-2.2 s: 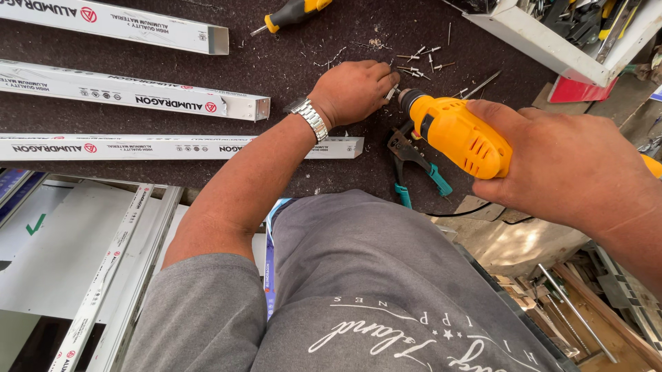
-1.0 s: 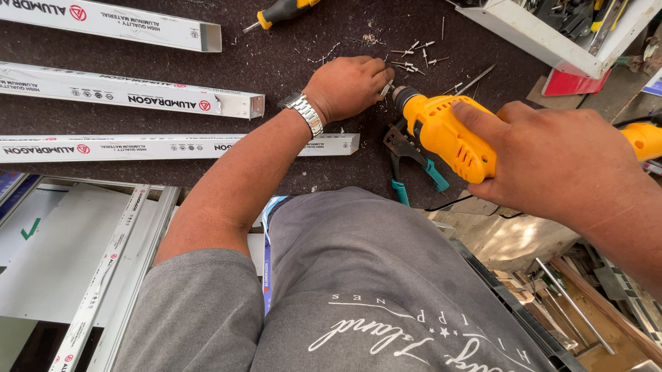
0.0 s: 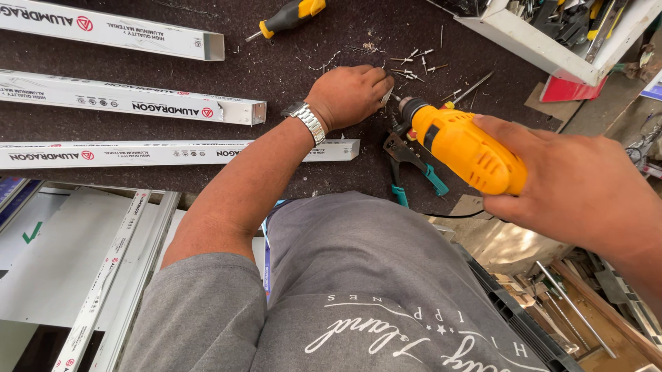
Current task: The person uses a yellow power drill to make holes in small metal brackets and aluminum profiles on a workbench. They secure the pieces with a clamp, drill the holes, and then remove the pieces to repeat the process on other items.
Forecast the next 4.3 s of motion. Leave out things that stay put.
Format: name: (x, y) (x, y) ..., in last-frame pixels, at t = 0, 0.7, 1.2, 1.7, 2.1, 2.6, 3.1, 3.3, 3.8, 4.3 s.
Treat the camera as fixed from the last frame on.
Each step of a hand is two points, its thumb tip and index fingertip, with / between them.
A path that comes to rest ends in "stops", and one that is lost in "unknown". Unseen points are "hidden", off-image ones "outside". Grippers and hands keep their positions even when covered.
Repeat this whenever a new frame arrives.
yellow power drill: (465, 148) (461, 159) (459, 157) (457, 158) (448, 154) (445, 157) (443, 159) (444, 160) (449, 156) (446, 152)
left hand: (382, 100)/(390, 78) (383, 104)/(388, 83) (382, 105)/(388, 83) (382, 106)/(386, 86) (381, 105)/(388, 84) (380, 106)/(385, 85) (380, 106)/(382, 88) stops
right hand: (489, 201)/(482, 117) (478, 205)/(480, 134) (479, 204)/(477, 129) (474, 205)/(474, 131) (463, 203)/(469, 125) (459, 214)/(461, 131) (458, 216)/(457, 132) (460, 216)/(458, 134) (470, 207)/(458, 131) (473, 202)/(450, 131)

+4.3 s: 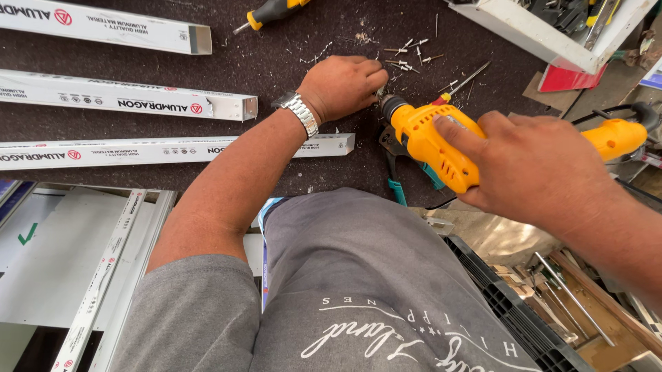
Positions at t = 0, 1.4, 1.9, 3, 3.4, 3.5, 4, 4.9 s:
yellow power drill: (443, 144) (483, 179) (469, 181) stops
long white aluminum profile: (163, 151) (163, 151) (163, 151) (142, 129) (142, 132) (138, 134) (144, 133) (150, 129)
small metal angle bracket: (380, 93) (382, 95) (361, 145) (362, 146) (352, 133) stops
left hand: (374, 98)/(376, 81) (379, 92)/(376, 88) (374, 140)/(378, 135) (324, 146)/(344, 119) (311, 148)/(349, 137) (309, 147)/(346, 135) (319, 147)/(345, 136) (325, 148)/(344, 138)
right hand: (470, 195)/(445, 122) (453, 202)/(496, 170) (427, 190)/(435, 166) (357, 156)/(368, 142) (347, 144)/(355, 125) stops

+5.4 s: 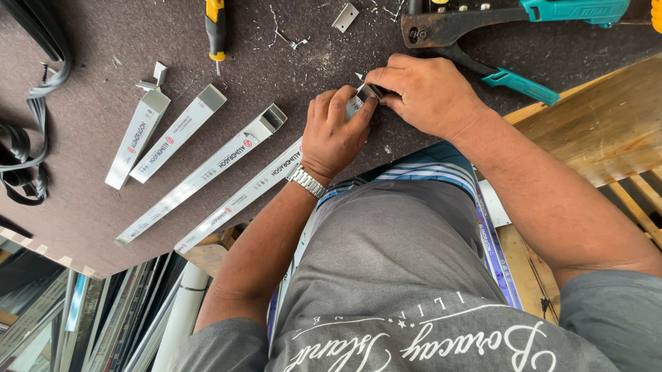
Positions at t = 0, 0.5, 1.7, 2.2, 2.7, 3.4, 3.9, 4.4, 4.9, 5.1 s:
yellow power drill: (657, 16) (657, 16) (657, 16) (657, 16) outside (597, 130) (356, 222) (341, 212) (336, 211) (332, 211)
long white aluminum profile: (276, 170) (271, 194) (271, 177) (273, 175) (269, 183) (246, 195) (240, 202) stops
small metal angle bracket: (374, 91) (369, 98) (363, 96) (360, 95) (361, 99) (357, 94) (353, 100) (352, 94) stops
left hand: (364, 118)/(374, 96) (362, 122)/(373, 97) (356, 122)/(365, 99) (355, 123)/(365, 100) (357, 124)/(365, 105) (357, 118)/(359, 103) (353, 122)/(358, 108) (353, 118)/(357, 105) stops
right hand: (379, 104)/(370, 79) (376, 105)/(364, 83) (370, 108)/(357, 83) (487, 80)/(501, 45) (605, 29)/outside (623, 197)/outside (411, 237)/(417, 157) (393, 227)/(402, 150) (389, 225)/(396, 149) (387, 225)/(392, 148)

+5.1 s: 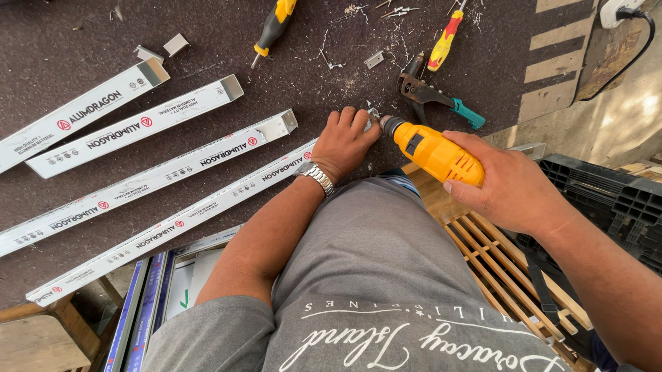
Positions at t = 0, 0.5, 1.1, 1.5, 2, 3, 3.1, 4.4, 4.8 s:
yellow power drill: (439, 155) (434, 160) (452, 162) (442, 161) (434, 162) (428, 155) (431, 155) (585, 59) (561, 74)
long white aluminum profile: (211, 206) (215, 198) (261, 178) (258, 175) (241, 185) (227, 194) (228, 196) (414, 224) (496, 273)
small metal angle bracket: (372, 114) (373, 115) (373, 120) (372, 120) (373, 122) (371, 120) (372, 120) (535, 127) (603, 153)
left hand: (367, 135)/(375, 124) (366, 135)/(376, 122) (367, 140)/(380, 125) (367, 142)/(380, 126) (366, 142)/(378, 127) (365, 141)/(377, 125) (366, 141)/(377, 125) (514, 160)/(540, 139) (584, 189)/(616, 169)
right hand: (448, 187)/(449, 133) (440, 195)/(444, 133) (450, 207)/(451, 139) (440, 209)/(446, 143) (434, 205)/(438, 137) (435, 193)/(436, 128) (436, 191)/(438, 127) (532, 114)/(580, 63) (595, 169)/(606, 137)

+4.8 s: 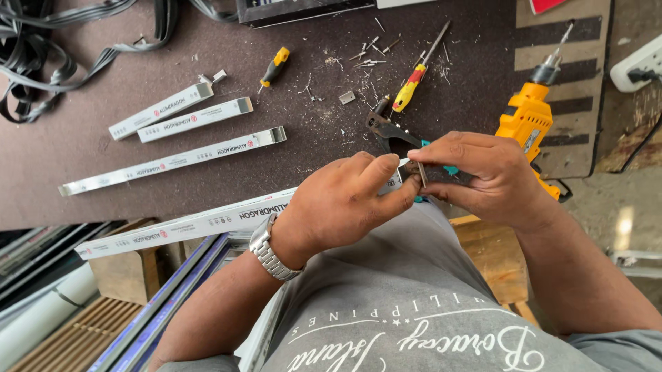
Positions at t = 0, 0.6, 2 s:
long white aluminum profile: (243, 216) (195, 232) (262, 212)
small metal angle bracket: (420, 173) (373, 182) (309, 105)
left hand: (392, 201)/(416, 186) (347, 211)/(364, 196) (286, 122)/(304, 116)
right hand: (421, 192)/(413, 152) (379, 197)/(364, 165) (327, 118)/(330, 110)

